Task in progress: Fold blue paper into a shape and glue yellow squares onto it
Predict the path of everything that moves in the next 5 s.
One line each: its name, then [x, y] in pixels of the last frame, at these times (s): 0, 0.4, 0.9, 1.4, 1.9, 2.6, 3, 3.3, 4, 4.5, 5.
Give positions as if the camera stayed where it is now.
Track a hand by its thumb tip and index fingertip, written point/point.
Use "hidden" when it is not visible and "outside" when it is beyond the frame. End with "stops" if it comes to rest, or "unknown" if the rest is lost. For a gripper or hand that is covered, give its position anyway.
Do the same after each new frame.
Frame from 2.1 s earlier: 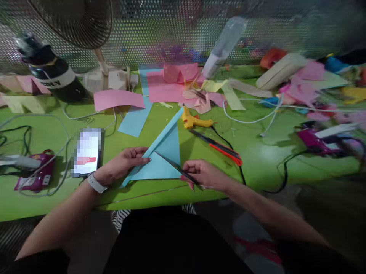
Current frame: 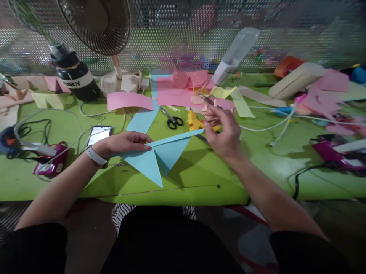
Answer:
left hand: [151, 151]/[154, 151] [159, 150]/[162, 150] [152, 159]/[160, 150] [151, 159]/[160, 150] [151, 158]/[158, 152] [153, 158]/[157, 150] [153, 158]/[158, 151] [159, 167]/[163, 153] [160, 169]/[163, 152] stops
right hand: [203, 123]/[204, 108] [184, 157]/[172, 158] [176, 159]/[171, 156] [167, 149]/[173, 155] [169, 149]/[169, 144] [167, 152]/[165, 151] [167, 152]/[166, 148] [167, 149]/[166, 148] [167, 152]/[167, 149] [167, 152]/[166, 148] [167, 149]/[166, 146]

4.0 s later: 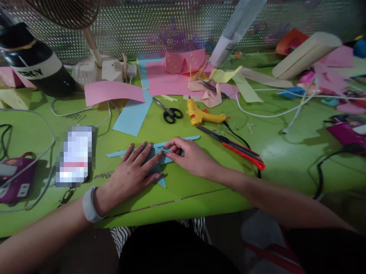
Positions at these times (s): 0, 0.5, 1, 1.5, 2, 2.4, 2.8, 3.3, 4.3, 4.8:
left hand: [159, 176]/[161, 154] [160, 177]/[161, 153] [161, 178]/[162, 154] [161, 179]/[162, 154] [161, 179]/[163, 155] [161, 179]/[163, 155] [160, 179]/[163, 155] [160, 178]/[162, 156] [163, 183]/[163, 156] [161, 183]/[163, 156]
right hand: [166, 154]/[165, 150] [166, 154]/[164, 149] [165, 151]/[164, 146] [169, 151]/[167, 145] [168, 151]/[167, 145] [169, 151]/[166, 144] [168, 151]/[166, 145] [168, 150]/[166, 145] [167, 153]/[165, 149] [180, 154]/[176, 140]

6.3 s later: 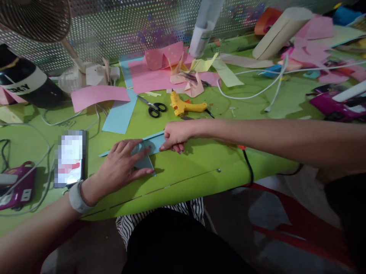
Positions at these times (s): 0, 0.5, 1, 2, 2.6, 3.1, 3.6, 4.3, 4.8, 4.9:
folded blue paper: [146, 148] [149, 146] [148, 147] [148, 148] [147, 148] [146, 150] [146, 149] [141, 152] stops
left hand: [150, 168]/[148, 148] [163, 153]/[150, 166] [158, 155]/[145, 169] [156, 157]/[144, 170] [157, 157]/[144, 170] [143, 150]/[141, 163] [144, 171]/[144, 147] [136, 167]/[140, 143] [131, 164]/[138, 147] [135, 167]/[140, 155]
right hand: [159, 154]/[173, 151] [158, 157]/[173, 150] [158, 156]/[173, 150] [158, 157]/[173, 149] [157, 157]/[173, 150] [158, 155]/[172, 150] [156, 166]/[173, 166] [145, 163]/[146, 162] [145, 153]/[150, 154] [145, 153]/[150, 154]

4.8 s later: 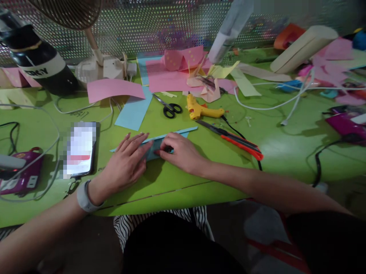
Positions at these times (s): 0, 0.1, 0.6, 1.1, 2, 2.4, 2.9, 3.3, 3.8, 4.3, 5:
folded blue paper: [153, 148] [154, 148] [155, 145] [156, 144] [158, 144] stops
left hand: [145, 160]/[153, 144] [148, 164]/[154, 152] [147, 164]/[155, 156] [149, 161]/[153, 151] [145, 164]/[156, 155] [146, 164]/[155, 156] [146, 164]/[155, 154] [145, 164]/[156, 154] [146, 165]/[156, 155] [142, 168]/[154, 156] [155, 158]/[142, 172]
right hand: [157, 151]/[162, 153] [157, 151]/[162, 153] [160, 149]/[162, 149] [163, 152]/[159, 150] [167, 152]/[165, 151] [168, 151]/[165, 151] [168, 151]/[165, 150] [167, 151]/[165, 151] [163, 161]/[160, 147] [156, 183]/[157, 151] [158, 182]/[156, 153]

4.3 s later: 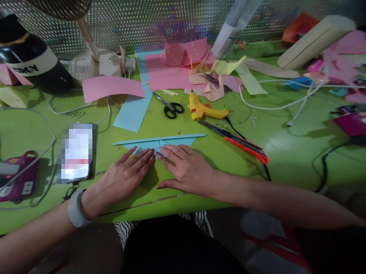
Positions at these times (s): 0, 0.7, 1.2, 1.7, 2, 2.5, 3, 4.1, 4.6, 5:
folded blue paper: [159, 146] [160, 148] [160, 146] [159, 148] [160, 148] [161, 146] [159, 146] [164, 150] stops
left hand: [142, 172]/[154, 160] [155, 163]/[142, 177] [162, 160]/[146, 173] [145, 164]/[127, 179] [145, 162]/[143, 159] [167, 191]/[164, 152] [174, 190]/[164, 152] [158, 171]/[168, 160] [161, 171]/[165, 164] [162, 172]/[166, 163]
right hand: [157, 189]/[158, 155] [158, 188]/[157, 156] [158, 187]/[156, 157] [159, 187]/[156, 158] [165, 166]/[162, 149] [167, 157]/[183, 165] [181, 150]/[188, 153] [176, 160]/[175, 154] [178, 158]/[176, 156] unknown

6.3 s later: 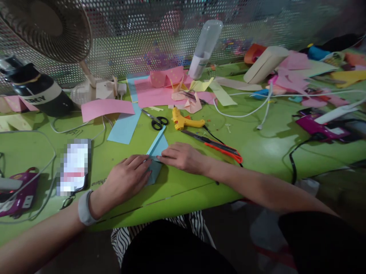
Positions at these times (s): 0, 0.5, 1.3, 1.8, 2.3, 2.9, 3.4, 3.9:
left hand: [150, 173]/[152, 163] [151, 174]/[153, 166] [150, 173]/[154, 164] [149, 170]/[152, 161] [147, 169]/[157, 163] [152, 172]/[156, 164] [152, 173]/[153, 161] [145, 163]/[149, 155]
right hand: [164, 160]/[159, 160] [161, 162]/[162, 161] [162, 156]/[164, 157] [161, 154]/[165, 156] [162, 153]/[164, 156] [163, 152]/[164, 154] [163, 151]/[165, 154] [161, 158]/[162, 157]

